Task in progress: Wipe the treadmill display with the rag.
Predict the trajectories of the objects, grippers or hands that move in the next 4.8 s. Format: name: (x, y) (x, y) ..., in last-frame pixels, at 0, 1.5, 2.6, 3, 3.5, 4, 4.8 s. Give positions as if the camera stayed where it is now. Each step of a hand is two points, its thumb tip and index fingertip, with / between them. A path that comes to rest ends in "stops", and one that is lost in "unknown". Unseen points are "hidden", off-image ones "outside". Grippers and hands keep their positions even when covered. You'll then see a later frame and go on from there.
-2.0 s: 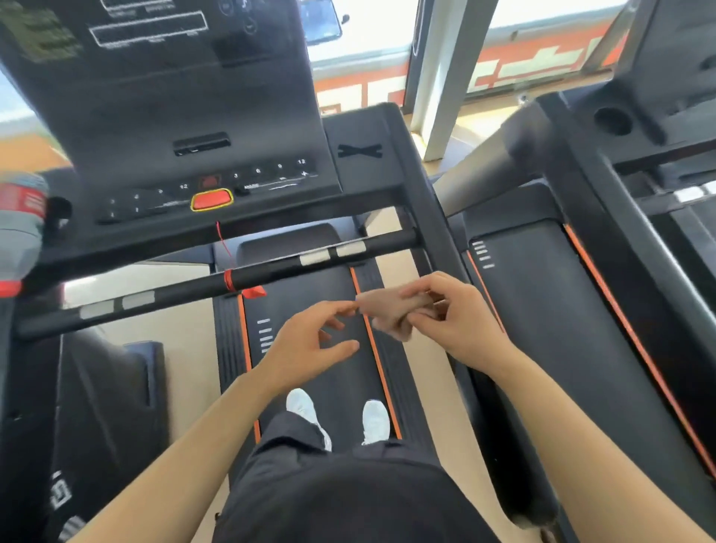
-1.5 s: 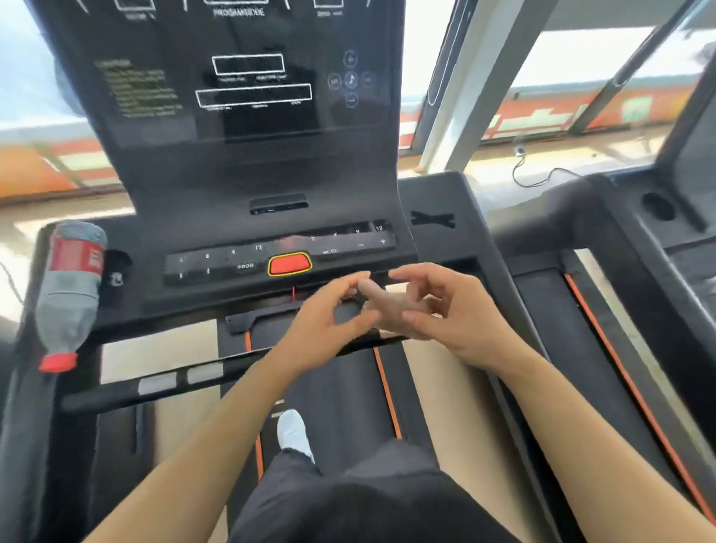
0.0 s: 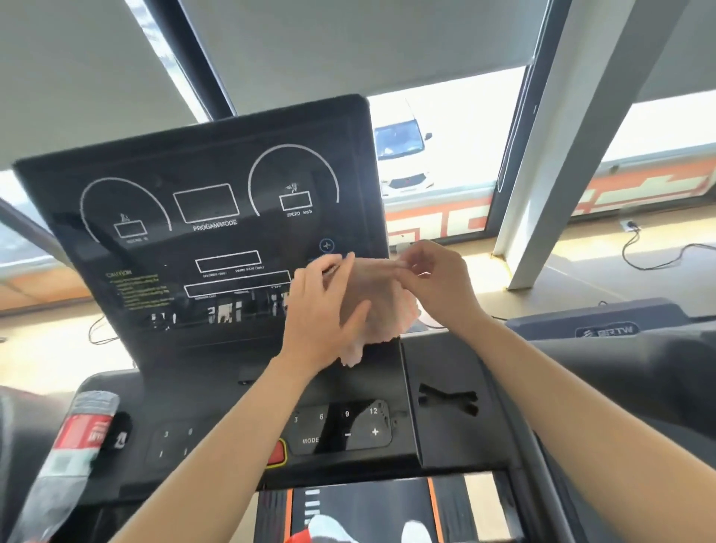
pink cleaning rag: (373, 302) (314, 170) (283, 283) (276, 294) (197, 171) (199, 251) (156, 232)
left hand: (362, 299)/(348, 255) (347, 189)/(327, 122) (323, 270)/(282, 237) (320, 281)/(273, 251) (252, 153)/(194, 107) (245, 227)/(178, 202) (204, 213)/(144, 176)
right hand: (396, 272)/(400, 269) (375, 285)/(386, 231) (339, 234)/(351, 158) (339, 232)/(352, 159) (324, 229)/(336, 157) (234, 182)/(212, 124) (229, 188)/(209, 126)

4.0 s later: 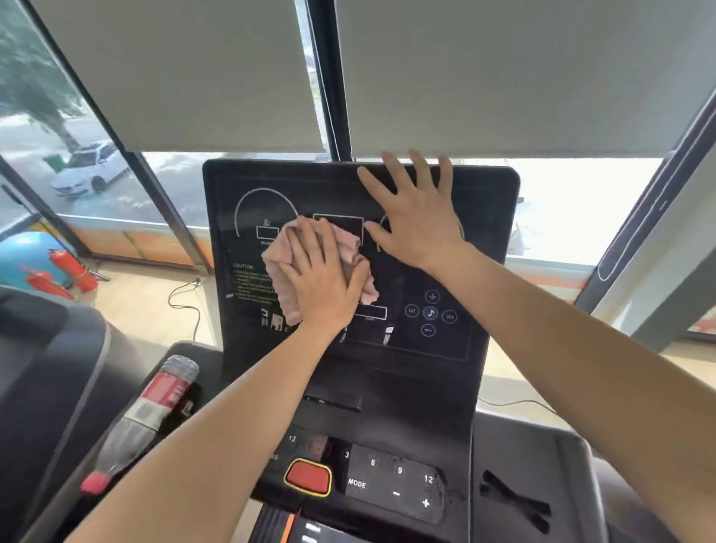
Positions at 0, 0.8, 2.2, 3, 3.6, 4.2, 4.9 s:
pink cleaning rag: (315, 269) (286, 242) (249, 298) (320, 369) (396, 414) (470, 445) (454, 472)
left hand: (359, 258)/(314, 222) (330, 237)/(294, 194) (247, 285)/(208, 271) (347, 354)/(309, 340) (383, 410)/(402, 383) (333, 412)/(346, 397) (330, 431)/(342, 400)
right hand: (369, 219)/(367, 167) (362, 223)/(364, 168) (300, 232)/(293, 174) (450, 399)/(451, 356) (419, 429)/(402, 394) (494, 463)/(496, 460) (431, 505)/(439, 458)

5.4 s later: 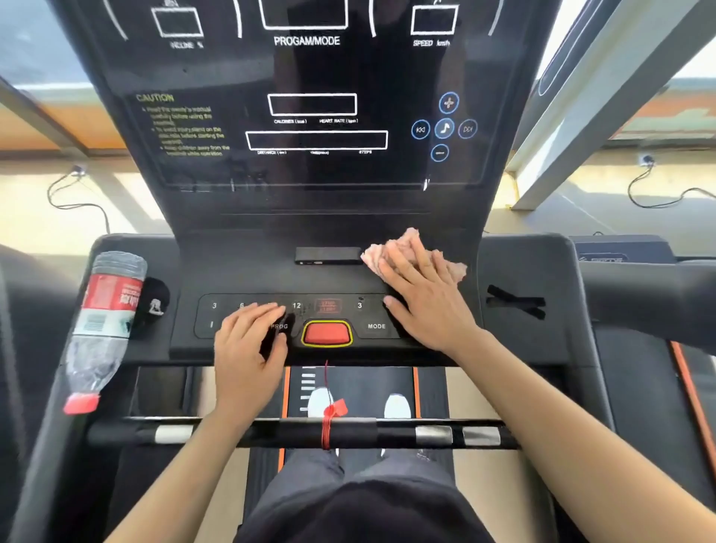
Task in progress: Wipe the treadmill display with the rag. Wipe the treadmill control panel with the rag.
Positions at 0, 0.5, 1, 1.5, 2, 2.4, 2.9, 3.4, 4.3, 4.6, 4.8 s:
pink cleaning rag: (411, 260) (388, 267) (440, 284) (382, 288) (298, 298) (219, 298) (192, 324) (243, 316) (529, 417) (563, 539) outside
left hand: (277, 333)/(278, 310) (227, 356)/(198, 329) (249, 358)/(196, 329) (248, 364)/(195, 330) (242, 368)/(196, 331) (199, 376)/(180, 341) (216, 334)/(196, 295) (262, 322)/(255, 287) (539, 421)/(541, 402) (565, 539)/(594, 514) outside
right hand: (391, 298)/(382, 263) (394, 295)/(377, 267) (444, 317)/(434, 279) (343, 336)/(369, 281) (256, 348)/(286, 289) (195, 347)/(205, 292) (266, 331)/(257, 310) (363, 364)/(412, 337) (523, 467)/(556, 435) outside outside

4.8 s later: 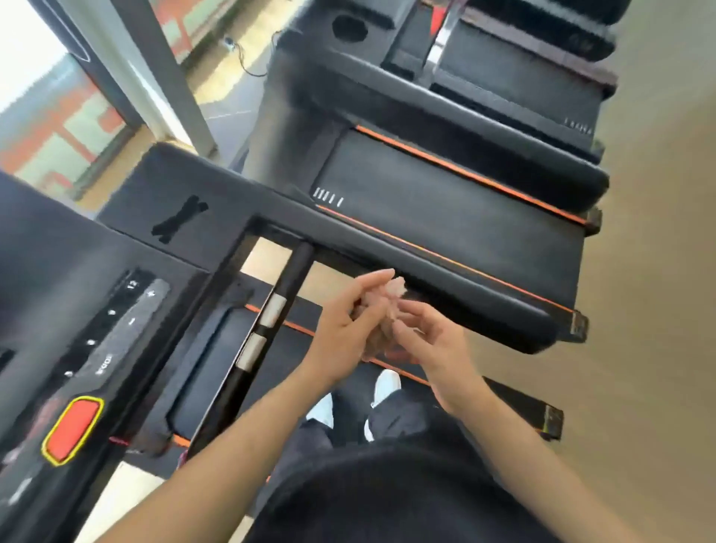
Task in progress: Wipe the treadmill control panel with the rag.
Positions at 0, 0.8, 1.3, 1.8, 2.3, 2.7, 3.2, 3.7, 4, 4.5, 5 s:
pink cleaning rag: (383, 310) (711, 355) outside (712, 177) (666, 81) (591, 13) outside outside outside outside outside
left hand: (384, 304)/(393, 275) (708, 345)/(683, 344) outside (707, 170)/(693, 178) (651, 81)/(652, 87) (566, 28)/(569, 35) outside outside outside outside outside
right hand: (392, 323)/(386, 303) outside (702, 293)/(706, 270) (715, 175)/outside (678, 57)/(676, 58) outside outside outside outside outside outside

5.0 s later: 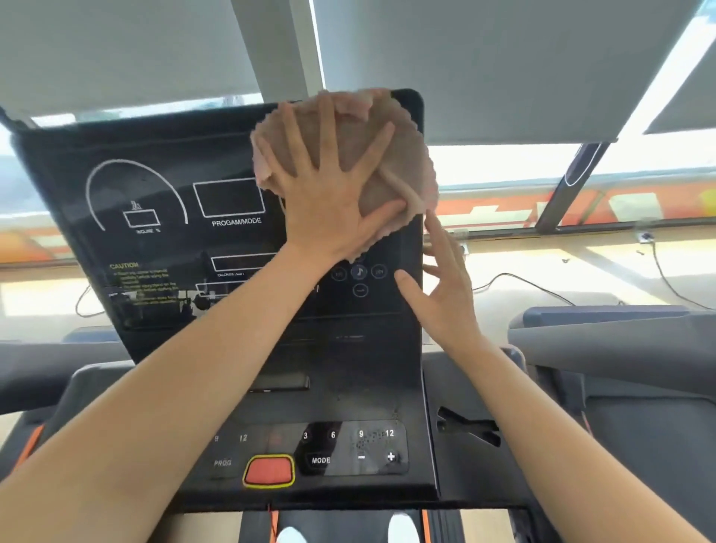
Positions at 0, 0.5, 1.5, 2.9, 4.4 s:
pink cleaning rag: (345, 168) (337, 146) (295, 290) (218, 301) (202, 360)
left hand: (411, 192)/(379, 118) (399, 154)/(390, 77) (348, 287)/(301, 245) (256, 280)/(189, 261) (232, 350)/(186, 328)
right hand: (398, 268)/(428, 209) (382, 242)/(423, 182) (390, 240)/(424, 196) (260, 160)/(250, 99) (234, 234)/(229, 180)

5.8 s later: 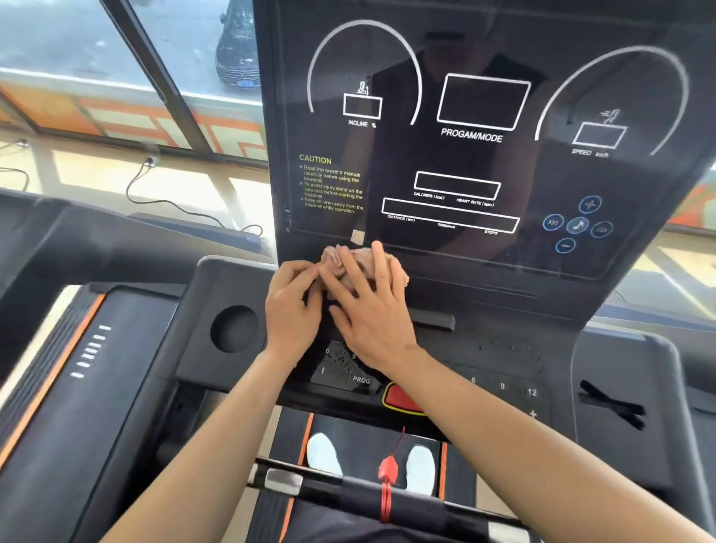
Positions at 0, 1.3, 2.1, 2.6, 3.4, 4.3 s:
pink cleaning rag: (361, 272) (545, 336) (496, 342) (390, 312) (291, 350) (404, 380)
left hand: (313, 281)/(322, 268) (356, 335)/(326, 289) (312, 368)/(289, 334) (290, 376)/(279, 343) (230, 404)/(238, 375) (296, 418)/(260, 368)
right hand: (335, 302)/(327, 262) (555, 362)/(561, 326) (462, 377)/(452, 337) (356, 355)/(346, 320) (277, 399)/(266, 396) (369, 400)/(384, 361)

